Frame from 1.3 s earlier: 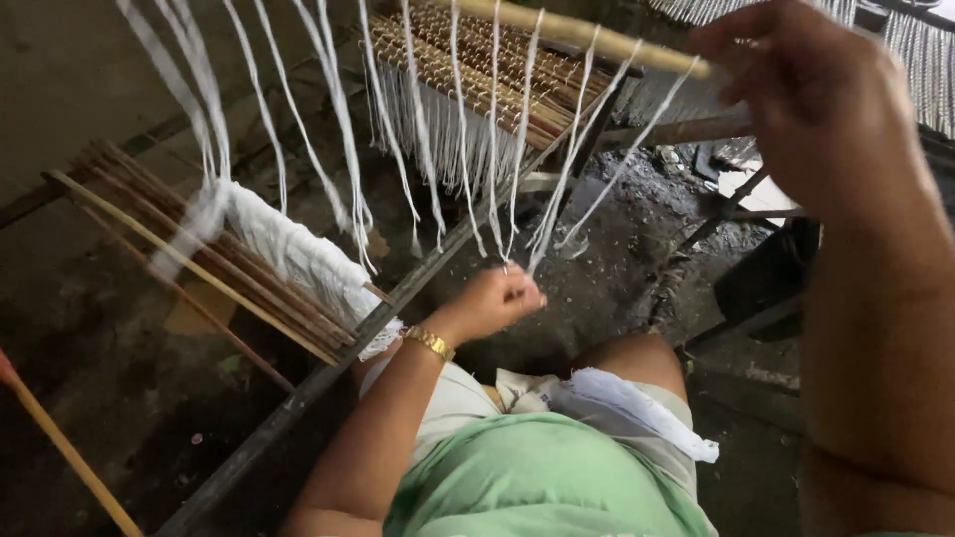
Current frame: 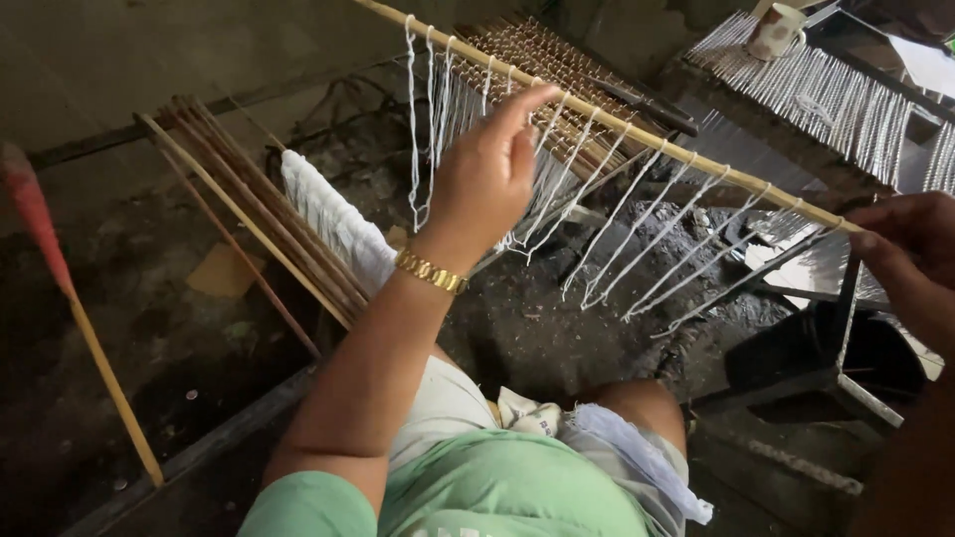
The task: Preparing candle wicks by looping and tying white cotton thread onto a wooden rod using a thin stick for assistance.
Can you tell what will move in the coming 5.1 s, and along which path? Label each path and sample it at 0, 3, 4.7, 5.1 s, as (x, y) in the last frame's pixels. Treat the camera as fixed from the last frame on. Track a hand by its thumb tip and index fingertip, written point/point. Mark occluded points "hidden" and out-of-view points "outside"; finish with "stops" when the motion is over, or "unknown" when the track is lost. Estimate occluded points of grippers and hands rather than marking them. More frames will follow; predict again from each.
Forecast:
wooden rod strung with hanging wicks: (612, 122) hidden hidden (489, 97)
left hand: (529, 135)/(549, 86) (584, 120)/(622, 73) (530, 372)/(529, 368) (513, 370)/(514, 372)

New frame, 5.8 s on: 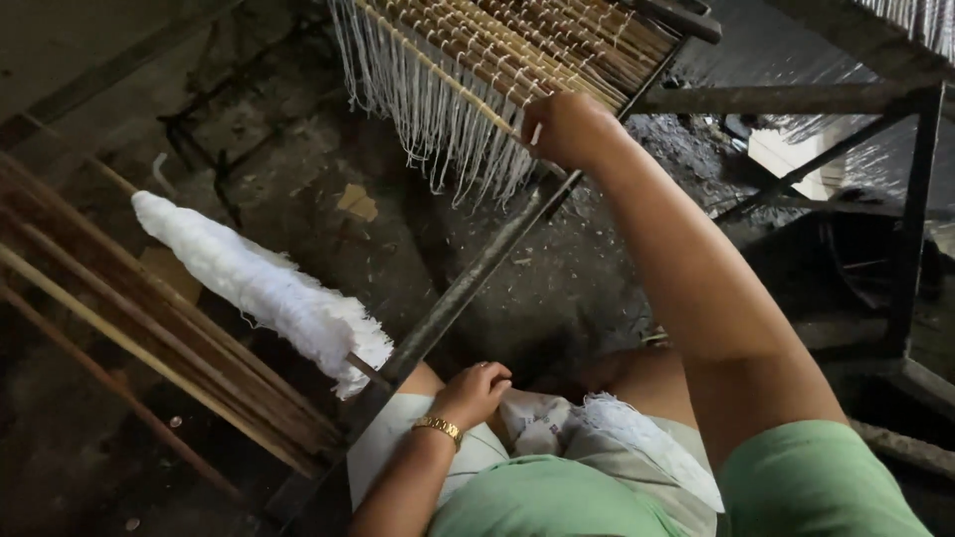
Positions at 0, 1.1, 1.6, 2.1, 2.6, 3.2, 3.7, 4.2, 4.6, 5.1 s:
wooden rod strung with hanging wicks: (443, 75) (524, 133) stops
thin wooden rod: hidden hidden hidden outside outside outside outside (732, 447) (711, 422) (412, 305)
bundle of white cotton wick loops: (649, 443) (649, 443) (649, 443) (672, 396) (553, 363) (581, 389) (593, 400) (622, 418) (554, 404) (525, 386)
left hand: (507, 383)/(509, 380) (535, 412)/(529, 401) (650, 453)/(641, 431) (655, 380)/(673, 401) (549, 360)/(566, 318) (574, 409)/(599, 374) (587, 421)/(587, 373) (628, 443)/(623, 402) (480, 362)/(501, 353) (463, 353)/(453, 308)
right hand: (535, 152)/(525, 147) (316, 381)/(294, 341) (544, 327)/(523, 315) (815, 403)/(826, 400) (679, 439)/(713, 446) (660, 438)/(689, 447) (654, 431)/(676, 429) (675, 404)/(671, 395) (698, 392)/(711, 394) (685, 431)/(678, 397)

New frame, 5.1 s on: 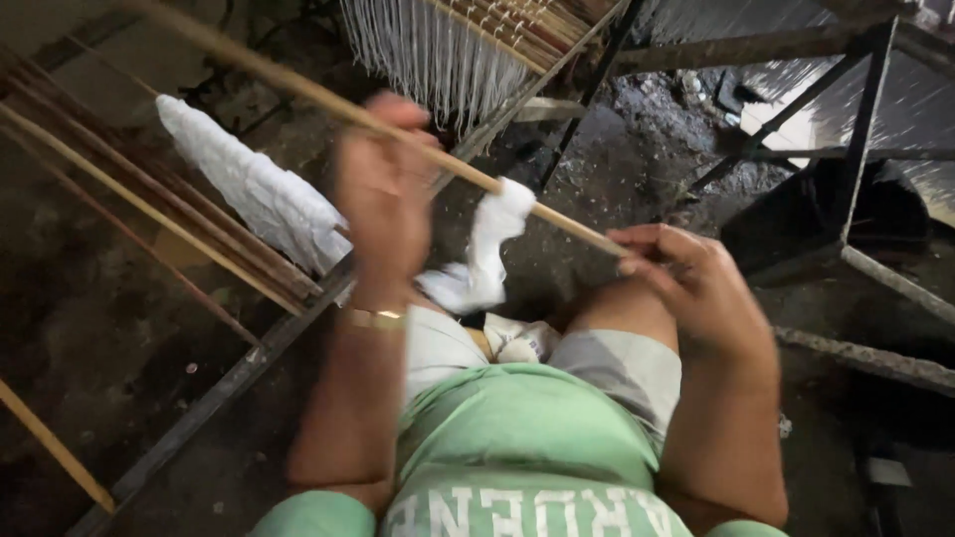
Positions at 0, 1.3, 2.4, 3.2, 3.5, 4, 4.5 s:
thin wooden rod: (380, 127) (470, 198) (457, 183) (456, 187) (475, 196) (520, 205) (525, 195)
bundle of white cotton wick loops: (489, 246) (547, 274) (548, 253) (543, 255) (541, 257) (567, 257) (576, 262)
left hand: (417, 150)/(409, 116) (550, 250)/(560, 245) (543, 250)/(549, 242) (542, 244)/(533, 245) (525, 237)/(533, 237) (497, 226)/(495, 219) (487, 196)/(491, 209)
right hand: (622, 268)/(618, 242) (590, 238)/(588, 231) (590, 214)/(588, 224) (584, 222)/(577, 223) (576, 238)/(586, 227) (597, 237)/(611, 228) (612, 236)/(623, 224)

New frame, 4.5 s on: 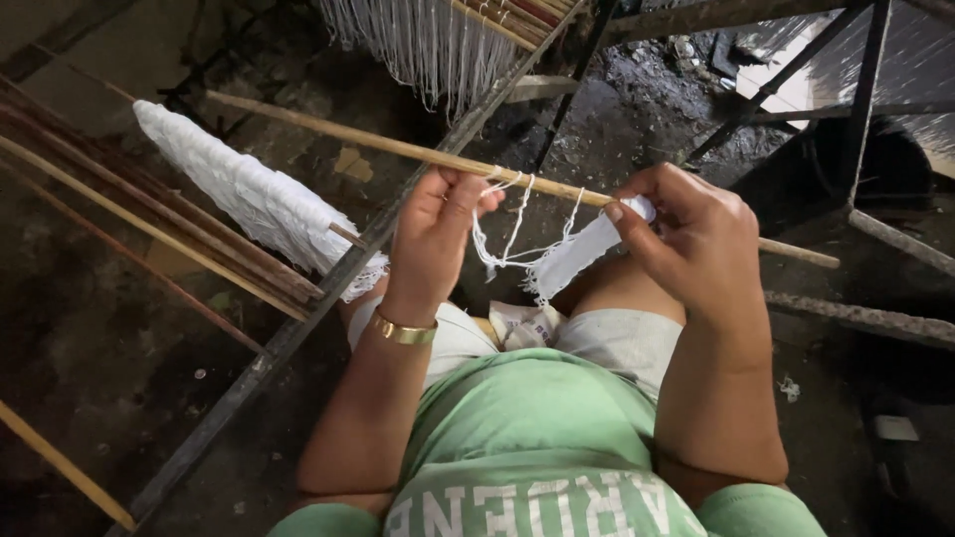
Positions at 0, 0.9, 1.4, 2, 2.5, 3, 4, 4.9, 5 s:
thin wooden rod: (519, 179) (589, 158) (592, 75) outside outside outside (452, 8) (433, 31) (430, 29)
bundle of white cotton wick loops: (579, 249) (618, 214) (656, 180) (710, 131) (666, 155) (624, 166) (604, 178) stops
left hand: (480, 183)/(485, 196) (357, 129)/(373, 121) (377, 134)/(416, 169) (714, 4)/outside (664, 79)/(669, 80) (599, 65)/(611, 75) (601, 96)/(585, 115) (619, 136)/(622, 124) (619, 140)/(627, 123)
right hand: (613, 215)/(624, 202) (646, 182)/(655, 179) unknown

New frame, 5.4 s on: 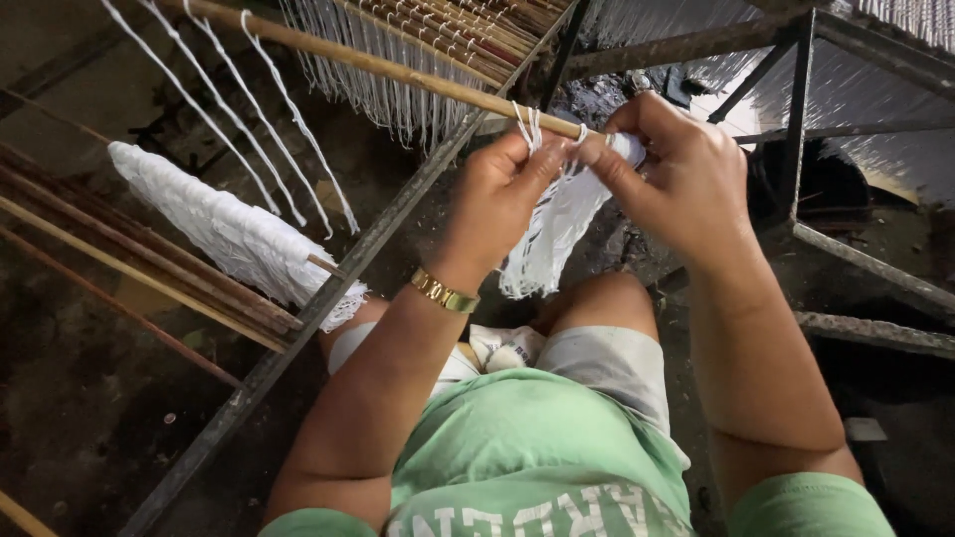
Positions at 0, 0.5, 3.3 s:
bundle of white cotton wick loops: (561, 221) (580, 205) hidden
left hand: (562, 150)/(575, 147) (528, 149)/(531, 150) (619, 106)/(632, 108)
right hand: (582, 149)/(615, 145) (606, 131)/(635, 139) unknown

